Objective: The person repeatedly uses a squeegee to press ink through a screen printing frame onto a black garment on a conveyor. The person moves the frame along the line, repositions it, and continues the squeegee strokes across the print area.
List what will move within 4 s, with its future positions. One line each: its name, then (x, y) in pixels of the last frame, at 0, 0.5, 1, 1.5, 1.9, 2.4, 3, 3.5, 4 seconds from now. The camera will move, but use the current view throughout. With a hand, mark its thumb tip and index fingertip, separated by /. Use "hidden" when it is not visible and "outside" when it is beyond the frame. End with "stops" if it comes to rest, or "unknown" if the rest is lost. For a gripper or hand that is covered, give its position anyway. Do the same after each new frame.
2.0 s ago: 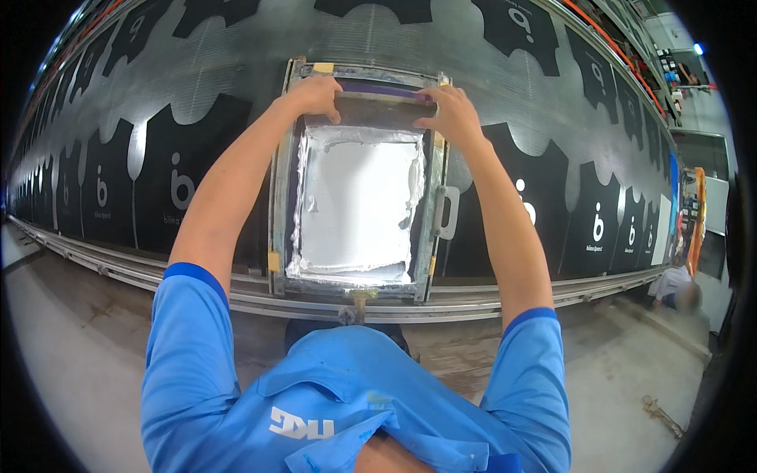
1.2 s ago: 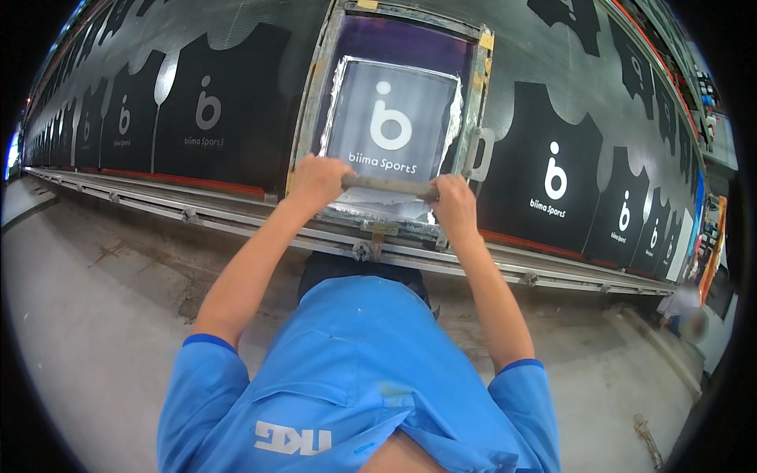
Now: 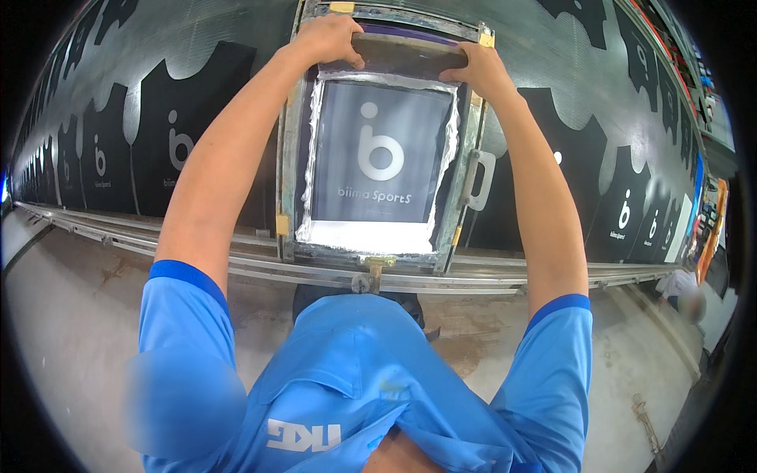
metal screen printing frame: (383, 142) (383, 142) (383, 142) (383, 142) (385, 140) (386, 142) (351, 158) (393, 109) (407, 121)
wooden-handled squeegee: (406, 53) (384, 207) (378, 203) (398, 99) (395, 67) (383, 241) (357, 259) (399, 178) (433, 43)
left hand: (357, 68)/(357, 43) (338, 212)/(338, 200) (361, 220)/(334, 199) (379, 107)/(346, 81) (372, 83)/(370, 51) (344, 245)/(360, 233) (324, 267)/(316, 256) (347, 182)/(356, 176) (380, 53)/(379, 26)
right hand: (444, 78)/(456, 56) (427, 215)/(434, 205) (395, 220)/(422, 204) (502, 138)/(508, 132) (481, 151)/(480, 144) (495, 133)/(495, 126) (455, 164)/(451, 157) (491, 127)/(489, 120) (493, 80)/(509, 51)

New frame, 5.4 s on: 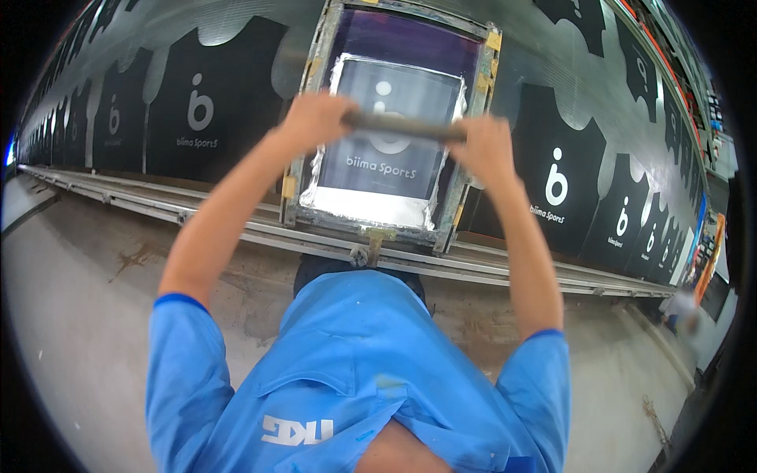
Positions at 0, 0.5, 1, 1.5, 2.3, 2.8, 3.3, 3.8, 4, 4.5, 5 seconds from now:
metal screen printing frame: (390, 124) (390, 124) (390, 124) (390, 124) (394, 120) (405, 117) (384, 131) (380, 117) (388, 112) (386, 121) (386, 121)
wooden-handled squeegee: (402, 127) (421, 44) (393, 159) (394, 178) (416, 55) (406, 130) (377, 234) (377, 216) (393, 195) (416, 50) (410, 74)
left hand: (347, 128)/(352, 116) (376, 50)/(375, 29) (348, 157)/(347, 149) (375, 185)/(354, 166) (402, 62)/(385, 42) (370, 134)/(376, 120) (347, 235)/(351, 225) (328, 216)/(340, 207) (342, 193)/(351, 188) (365, 58)/(368, 36) (360, 80)/(362, 67)
right hand: (450, 144)/(455, 134) (453, 65)/(467, 49) (435, 175)/(440, 163) (425, 195)/(436, 179) (489, 139)/(487, 137) (496, 128)/(493, 125) (490, 138)/(486, 133) (476, 134)/(471, 130) (486, 132)/(483, 127) (475, 86)/(490, 57) (443, 96)/(455, 83)

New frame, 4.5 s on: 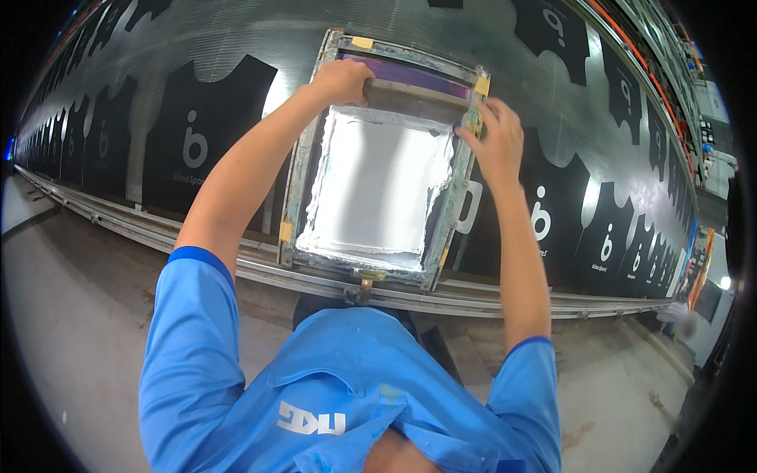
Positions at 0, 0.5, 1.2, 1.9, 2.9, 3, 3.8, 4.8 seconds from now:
metal screen printing frame: (383, 163) (383, 163) (383, 163) (383, 163) (383, 163) (383, 163) (373, 170) (315, 147)
wooden-handled squeegee: (409, 101) (403, 123) (365, 267) (407, 96) (369, 231) (369, 231) (398, 103) (305, 245)
left hand: (361, 106)/(366, 86) (356, 128)/(359, 115) (312, 272)/(334, 253) (362, 102)/(364, 81) (339, 236)/(329, 221) (343, 237)/(330, 220) (379, 115)/(372, 92) (270, 248)/(269, 235)
right hand: (462, 133)/(476, 103) (433, 145)/(445, 133) (407, 289)/(402, 267) (439, 117)/(452, 92) (392, 245)/(408, 233) (388, 246)/(407, 232) (465, 183)/(462, 182) (418, 144)/(417, 143)

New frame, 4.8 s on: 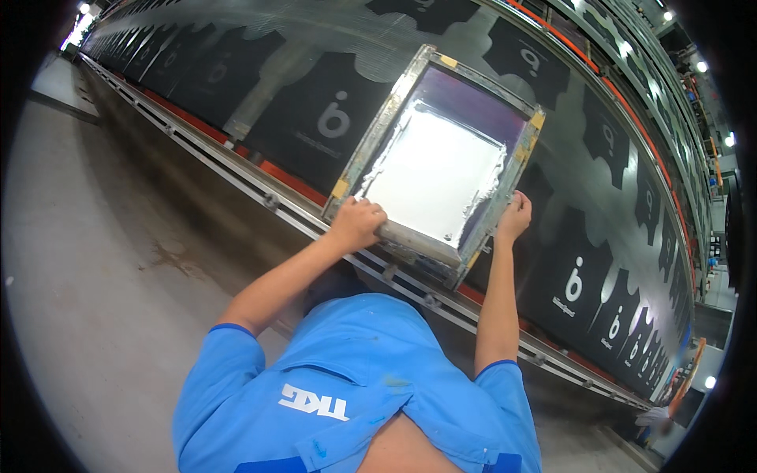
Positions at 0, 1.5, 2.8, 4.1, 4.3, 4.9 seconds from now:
metal screen printing frame: (438, 166) (338, 124) stops
wooden-handled squeegee: (412, 242) (375, 84) (371, 79) (306, 147) (307, 153) (363, 85)
left hand: (375, 235)/(381, 223) (343, 82)/(348, 73) (336, 79)/(346, 71) (284, 149)/(283, 132) (286, 159)/(282, 139) (343, 90)/(343, 75)
right hand: (517, 194)/(514, 193) (392, 100)/(409, 94) (390, 98)/(411, 84) (324, 169)/(339, 159) (320, 176)/(338, 164) (410, 141)/(420, 142)

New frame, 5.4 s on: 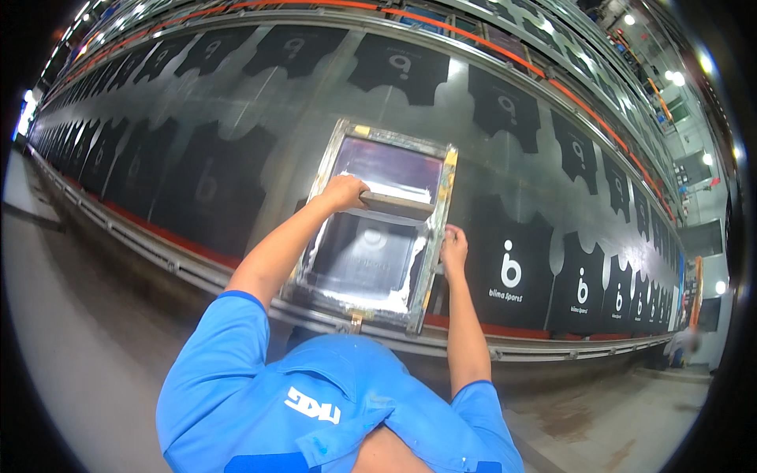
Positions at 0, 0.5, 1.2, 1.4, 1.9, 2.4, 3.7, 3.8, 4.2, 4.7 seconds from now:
wooden-handled squeegee: (388, 205) (367, 303) (363, 277) (368, 274) (367, 227) (392, 179) (355, 307) (362, 282) (386, 179) (377, 209)
left hand: (363, 208)/(366, 196) (336, 305)/(346, 294) (341, 284)/(327, 269) (351, 284)/(335, 261) (350, 241)/(334, 215) (369, 184)/(363, 163) (315, 299)/(328, 291) (320, 272)/(330, 266) (355, 184)/(357, 167) (346, 213)/(348, 198)
right hand: (448, 231)/(447, 228) (459, 224)/(458, 221) (439, 230)/(437, 226) (440, 228)/(438, 224) (437, 228)/(437, 222) (424, 197)/(432, 178) (391, 315)/(386, 303) (396, 290)/(397, 279) (408, 195)/(416, 180) (397, 224)/(411, 217)

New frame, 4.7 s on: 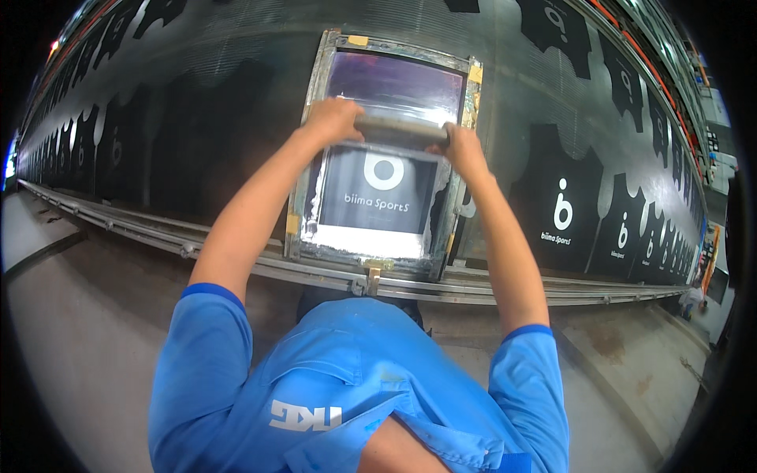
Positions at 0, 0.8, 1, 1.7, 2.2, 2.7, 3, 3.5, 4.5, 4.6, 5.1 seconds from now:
metal screen printing frame: (384, 158) (384, 158) (384, 158) (384, 156) (391, 154) (378, 146) (388, 144) (410, 152) (420, 168) stops
wooden-handled squeegee: (400, 131) (395, 210) (389, 209) (403, 101) (387, 245) (383, 237) (397, 233) (419, 205) (432, 106) (436, 104) (429, 150)
left hand: (358, 140)/(359, 120) (375, 224)/(353, 201) (369, 217)/(354, 194) (381, 113)/(374, 91) (355, 253)/(360, 239) (366, 243)/(345, 224) (365, 233)/(368, 228) (380, 218)/(388, 205) (391, 118)/(390, 100) (393, 116)/(393, 98) (392, 160)/(391, 147)
right hand: (429, 149)/(448, 139) (424, 228)/(434, 210) (419, 230)/(428, 209) (472, 160)/(470, 158) (485, 146)/(483, 141) (473, 155)/(470, 148) (479, 153)/(474, 148) (497, 164)/(492, 160) (480, 123)/(482, 96) (468, 117)/(469, 92) (458, 164)/(467, 154)

